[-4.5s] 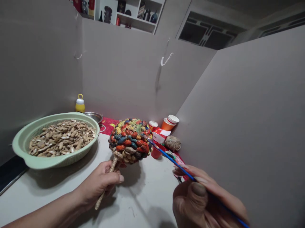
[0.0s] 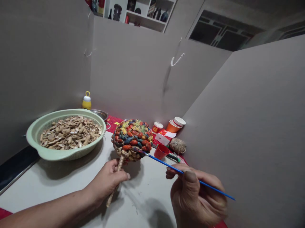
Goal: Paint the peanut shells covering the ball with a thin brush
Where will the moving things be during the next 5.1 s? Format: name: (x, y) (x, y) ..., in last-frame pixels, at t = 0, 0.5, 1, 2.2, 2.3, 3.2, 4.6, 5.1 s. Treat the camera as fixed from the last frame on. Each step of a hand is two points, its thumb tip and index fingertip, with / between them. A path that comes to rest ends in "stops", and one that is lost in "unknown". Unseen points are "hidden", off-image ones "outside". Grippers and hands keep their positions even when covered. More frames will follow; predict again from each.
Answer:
right hand: (183, 169)/(183, 175) (183, 167)/(183, 173) (181, 173)/(183, 179) (177, 170)/(180, 174) (179, 169)/(182, 174) (179, 174)/(183, 178) (176, 174)/(181, 179) (176, 174)/(181, 178)

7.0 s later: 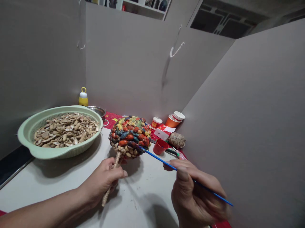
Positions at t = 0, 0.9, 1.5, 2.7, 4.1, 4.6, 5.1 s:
thin blue paintbrush: (184, 175) (185, 178) (184, 176) (177, 145) (192, 150) (183, 159) (181, 168)
right hand: (173, 169)/(180, 174) (173, 173)/(178, 176) (174, 170)/(179, 175) (172, 141)/(175, 142) (193, 143)/(191, 143) (191, 155)/(191, 160) (175, 164)/(177, 168)

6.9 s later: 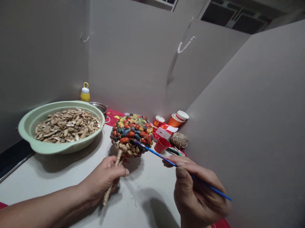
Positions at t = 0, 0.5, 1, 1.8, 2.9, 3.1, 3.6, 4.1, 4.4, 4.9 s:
thin blue paintbrush: (183, 170) (185, 170) (187, 171) (190, 175) (189, 177) (186, 180) (190, 175) (185, 177) (187, 176) (185, 174)
left hand: (130, 172)/(123, 168) (127, 171)/(122, 165) (126, 169)/(121, 161) (128, 171)/(121, 164) stops
right hand: (173, 167)/(177, 167) (174, 166)/(179, 167) (176, 167)/(180, 169) (177, 167)/(183, 171) (173, 168)/(178, 173) (171, 171)/(176, 176) (176, 167)/(182, 173) (171, 170)/(175, 175) (174, 169)/(179, 175) (173, 167)/(177, 171)

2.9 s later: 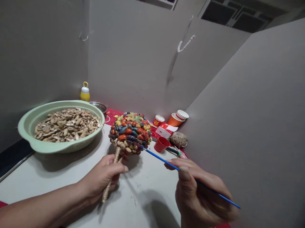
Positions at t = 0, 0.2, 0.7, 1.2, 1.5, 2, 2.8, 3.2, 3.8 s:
thin blue paintbrush: (189, 176) (186, 179) (190, 174) (185, 176) (187, 176) (185, 173) (184, 170) (194, 169) (206, 147)
right hand: (173, 167)/(179, 172) (171, 170)/(176, 175) (176, 167)/(182, 172) (171, 169)/(176, 175) (174, 169)/(179, 174) (173, 166)/(177, 171) (176, 165)/(180, 168) (189, 165)/(192, 167) (227, 148)/(215, 154)

